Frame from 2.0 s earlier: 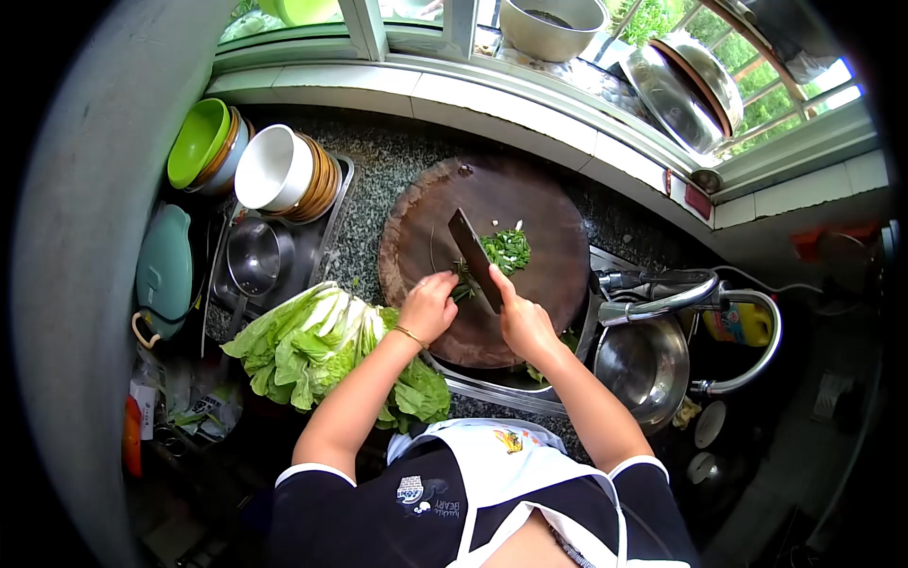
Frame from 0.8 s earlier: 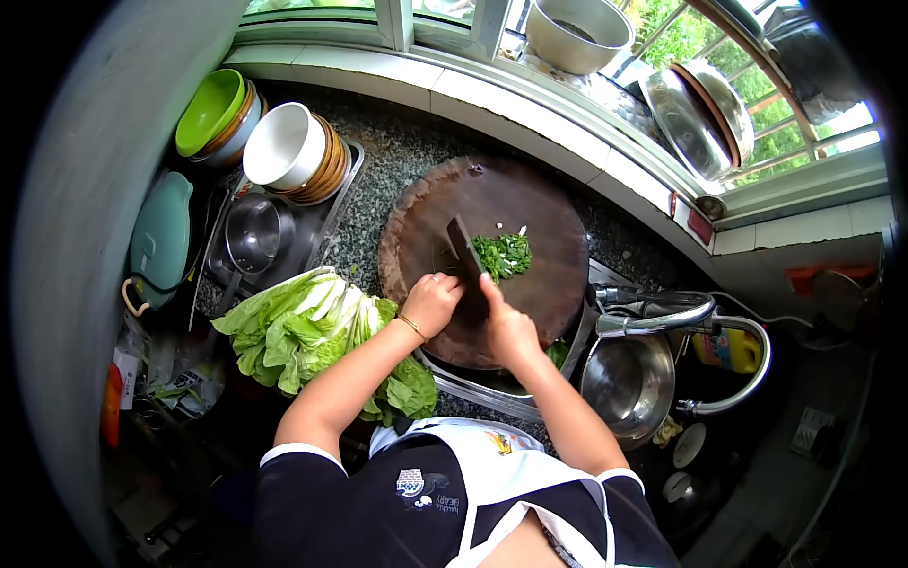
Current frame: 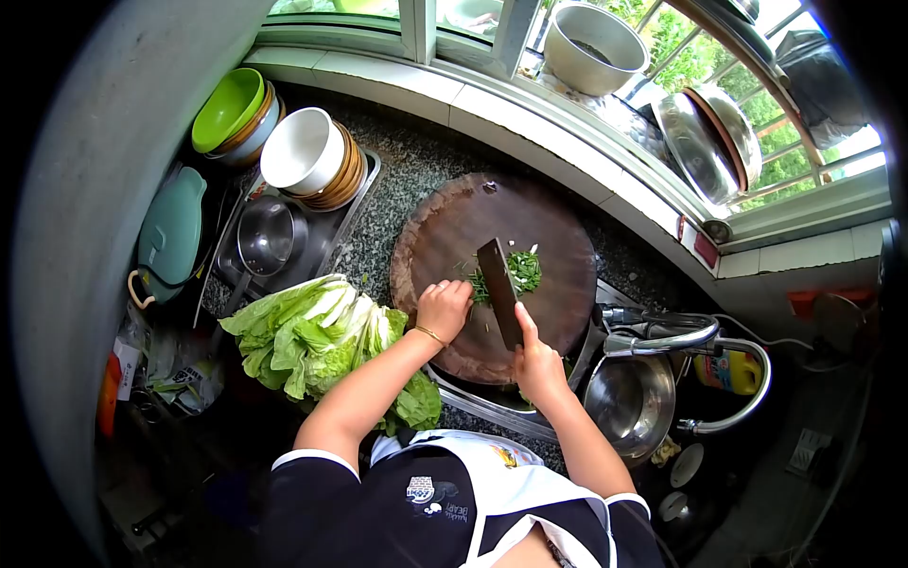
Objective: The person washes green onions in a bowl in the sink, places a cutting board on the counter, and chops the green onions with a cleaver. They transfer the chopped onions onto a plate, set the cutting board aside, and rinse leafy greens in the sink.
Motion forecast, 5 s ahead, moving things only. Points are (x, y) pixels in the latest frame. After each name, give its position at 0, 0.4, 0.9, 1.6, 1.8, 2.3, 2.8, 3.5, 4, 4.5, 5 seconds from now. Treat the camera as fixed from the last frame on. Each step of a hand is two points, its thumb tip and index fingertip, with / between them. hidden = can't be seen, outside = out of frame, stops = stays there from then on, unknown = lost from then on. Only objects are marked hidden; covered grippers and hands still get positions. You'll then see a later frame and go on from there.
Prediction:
metal cleaver: (501, 294) (470, 281) (459, 294) (487, 300) (534, 307) (544, 316) (545, 286) (535, 262) (573, 305) (583, 317) (599, 332)
chopped green onions: (514, 274) (507, 275) (504, 277) (518, 275) (497, 276) (506, 264) (500, 263) (513, 273) (513, 272) (508, 272) (495, 281)
left hand: (470, 303)/(467, 300) (463, 309)/(458, 297) (458, 312)/(454, 298) (450, 305)/(447, 300) (486, 301)/(489, 284) (529, 326)/(518, 272) (487, 264)/(512, 270) (517, 309)/(518, 291) (509, 325)/(516, 318) (502, 334)/(522, 317) (534, 339)/(530, 290)
right hand: (522, 352)/(524, 303) (499, 343)/(489, 298) (490, 358)/(478, 314) (507, 352)/(512, 305) (535, 349)/(558, 309) (542, 352)/(566, 319) (543, 323)/(562, 294) (555, 322)/(551, 288) (567, 338)/(571, 321) (578, 351)/(579, 342) (590, 358)/(578, 362)

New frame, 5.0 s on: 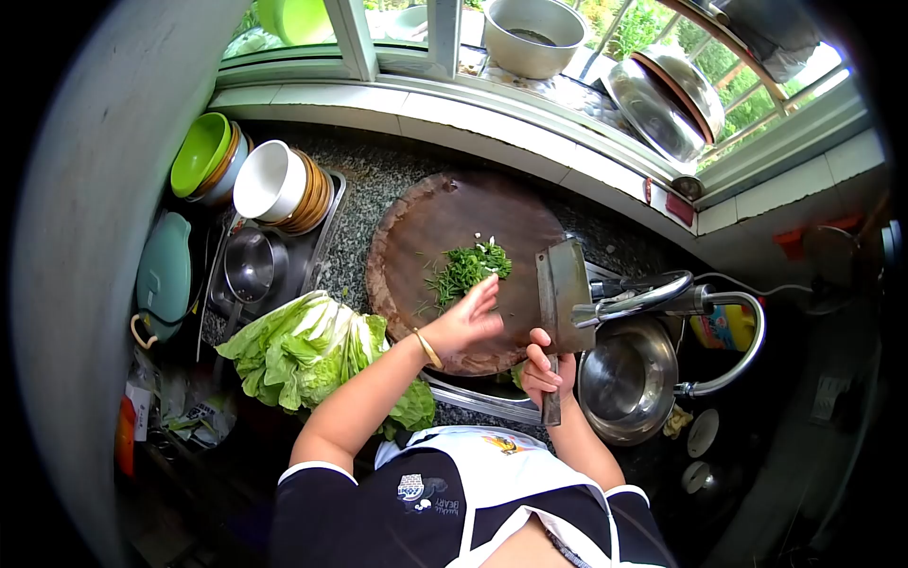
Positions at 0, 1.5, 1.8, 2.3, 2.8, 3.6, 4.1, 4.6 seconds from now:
metal cleaver: (563, 304) (506, 231) outside outside outside outside stops
small white plate: (702, 433) (702, 433) (702, 433) (702, 433) (702, 433) (702, 433) (700, 432) (582, 397)
left hand: (501, 321)/(495, 276) (502, 370)/(482, 321) (430, 88)/(426, 72) outside outside (484, 321)/(466, 326) (547, 400)/(529, 403) (479, 345)/(445, 320)
right hand: (563, 334)/(550, 338) (489, 304)/(499, 279) (485, 338)/(506, 289) (519, 364)/(524, 341) (515, 368)/(517, 348) (675, 440)/(676, 438) (692, 442)/(691, 440) (602, 426)/(604, 409)

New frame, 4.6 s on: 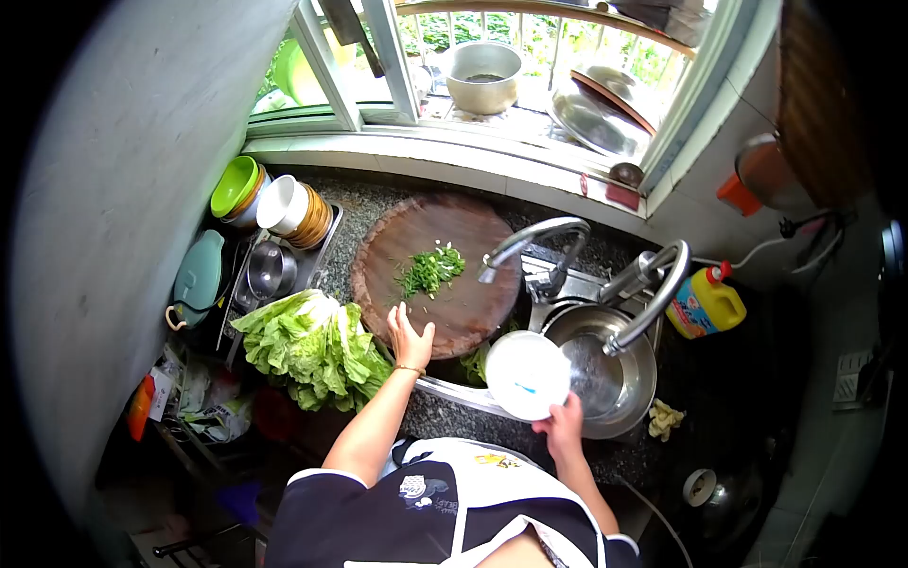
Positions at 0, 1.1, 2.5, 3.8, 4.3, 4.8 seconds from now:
chopped green onions: (431, 270) (424, 272) (478, 349) (485, 373) stops
small white plate: (528, 375) (494, 230) (494, 365) (482, 365) stops
left hand: (431, 326)/(401, 303) (454, 271)/(452, 257) (493, 372)/(496, 367) (395, 253)/(395, 247) (433, 254)/(431, 249) (454, 270)/(452, 269)
right hand: (552, 406)/(556, 391) (498, 260)/(502, 265) (492, 393)/(501, 381) stops

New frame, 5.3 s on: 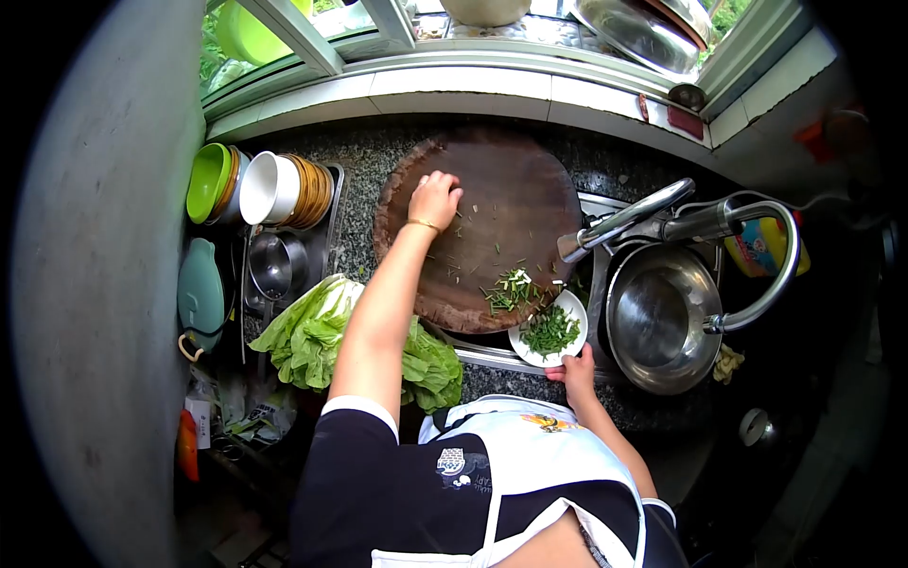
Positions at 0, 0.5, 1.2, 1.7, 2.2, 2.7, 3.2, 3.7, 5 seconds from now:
chopped green onions: (548, 329) (548, 330) (548, 329) (547, 328) (556, 332) (550, 329) (573, 330) (559, 323) (570, 335)
left hand: (458, 191)/(455, 185) (422, 225)/(422, 220) (409, 258)/(411, 251) (444, 258)/(446, 252) (550, 307)/(554, 301) (544, 269)/(544, 257) (571, 334)/(572, 333) (562, 359)/(562, 355) (560, 384)/(569, 330)

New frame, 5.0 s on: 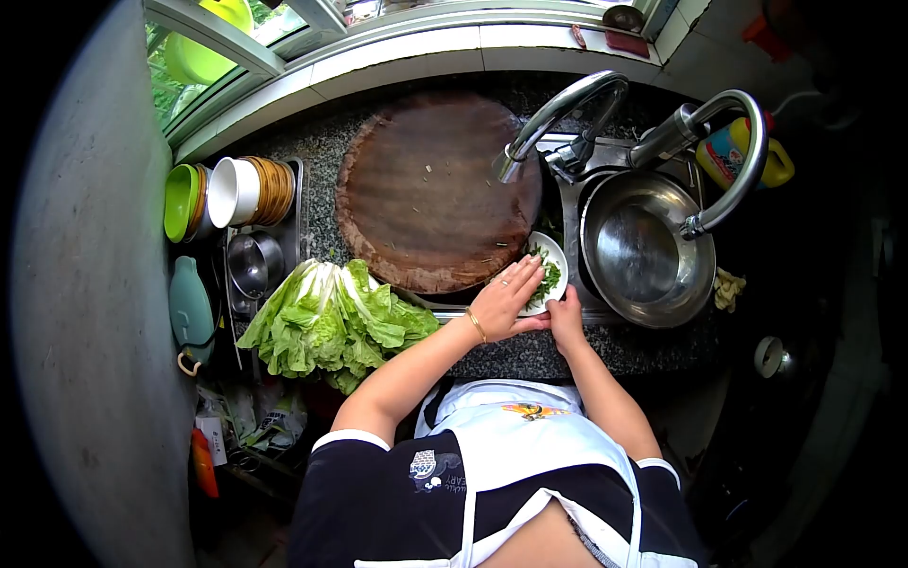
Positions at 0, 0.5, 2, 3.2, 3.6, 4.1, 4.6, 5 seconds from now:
chopped green onions: (546, 277) (543, 274) (545, 266) (527, 276) (549, 287) (626, 363) (732, 336) (753, 318)
small white plate: (533, 274) (534, 272) (536, 270) (526, 274) (540, 291) (625, 363) (733, 335) (754, 318)
left hand: (543, 328)/(541, 269) (540, 320)/(538, 276) (530, 301)/(547, 277) (458, 180)/(438, 157) (541, 311)/(554, 297) (561, 226)/(573, 204) (569, 224)/(563, 222) (546, 263)/(537, 218)
right hand: (550, 300)/(552, 284) (549, 300)/(551, 283) (549, 301)/(550, 287) (549, 302)/(551, 287) (563, 321)/(564, 304) (636, 392)/(640, 374) (724, 359)/(722, 355) (690, 307)/(684, 300)

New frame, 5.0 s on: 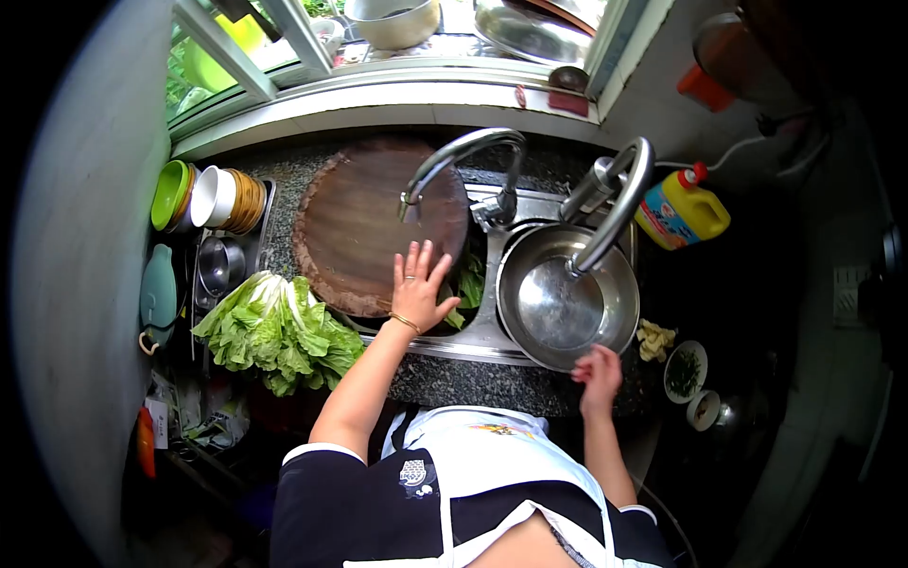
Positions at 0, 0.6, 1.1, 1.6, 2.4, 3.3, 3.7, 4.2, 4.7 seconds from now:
round wooden cutting board: (380, 227) (378, 222) (376, 218) (375, 218) (367, 145) (386, 157) (392, 161) (349, 127) (291, 119)
right hand: (598, 352)/(594, 346) (478, 217)/(490, 229) (381, 213)/(380, 178) (370, 193)/(365, 179) (447, 82)/(444, 93) (443, 79)/(454, 86) (444, 79)/(455, 86) (445, 79)/(437, 77) (340, 130)/(364, 90)

